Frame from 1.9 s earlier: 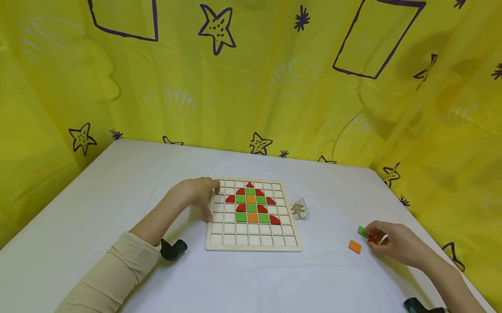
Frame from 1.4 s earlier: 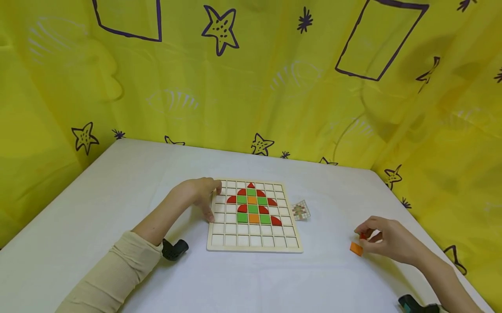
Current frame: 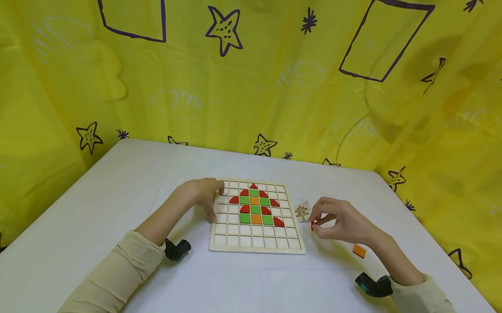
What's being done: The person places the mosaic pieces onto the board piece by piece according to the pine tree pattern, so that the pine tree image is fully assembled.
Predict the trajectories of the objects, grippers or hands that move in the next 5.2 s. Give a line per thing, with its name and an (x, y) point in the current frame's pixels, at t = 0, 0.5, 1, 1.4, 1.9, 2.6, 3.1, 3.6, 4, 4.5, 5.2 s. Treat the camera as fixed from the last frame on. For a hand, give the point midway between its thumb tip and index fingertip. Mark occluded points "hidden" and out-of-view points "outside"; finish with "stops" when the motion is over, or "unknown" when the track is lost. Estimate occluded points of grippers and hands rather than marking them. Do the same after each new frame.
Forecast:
red quarter-circle mosaic piece: (313, 225) (288, 220) (266, 217) (251, 217) (235, 217) stops
right hand: (317, 228) (294, 224) (271, 221) (255, 219) (240, 220) (239, 221) (237, 222) (235, 219) (235, 219) (241, 214) (248, 215)

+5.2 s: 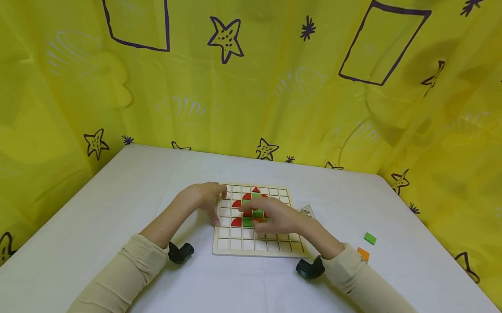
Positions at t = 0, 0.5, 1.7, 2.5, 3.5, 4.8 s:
right hand: (251, 219) (272, 224) (282, 223) (313, 225) (353, 234) (373, 240)

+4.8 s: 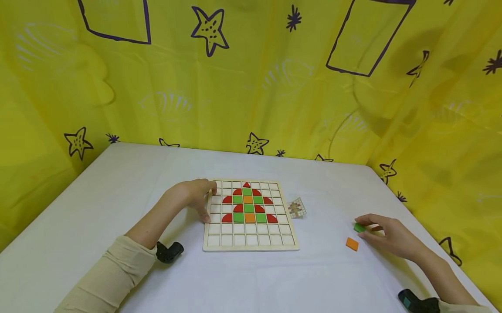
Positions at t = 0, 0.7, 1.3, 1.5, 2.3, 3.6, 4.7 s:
green square mosaic piece: (359, 228) (348, 219) (323, 210) (314, 210) (280, 212) (252, 227) (251, 229)
right hand: (361, 230) (352, 223) (328, 216) (320, 214) (286, 215) (254, 232) (255, 231)

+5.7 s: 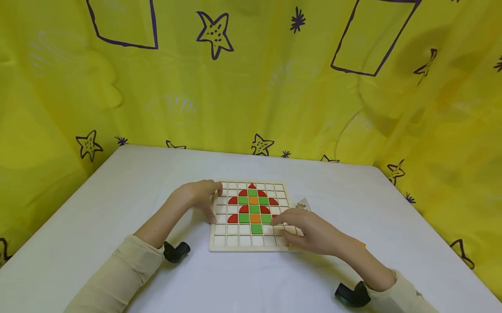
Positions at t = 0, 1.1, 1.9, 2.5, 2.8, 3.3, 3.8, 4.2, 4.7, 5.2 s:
orange square mosaic piece: (362, 244) (362, 244) (359, 243) (355, 242) (340, 234) (313, 230) (293, 231) (278, 234) (264, 236) (258, 238)
right hand: (280, 231) (338, 235) (359, 246) (356, 245) (342, 237) (317, 233) (296, 235) (281, 238) (265, 241) (260, 244)

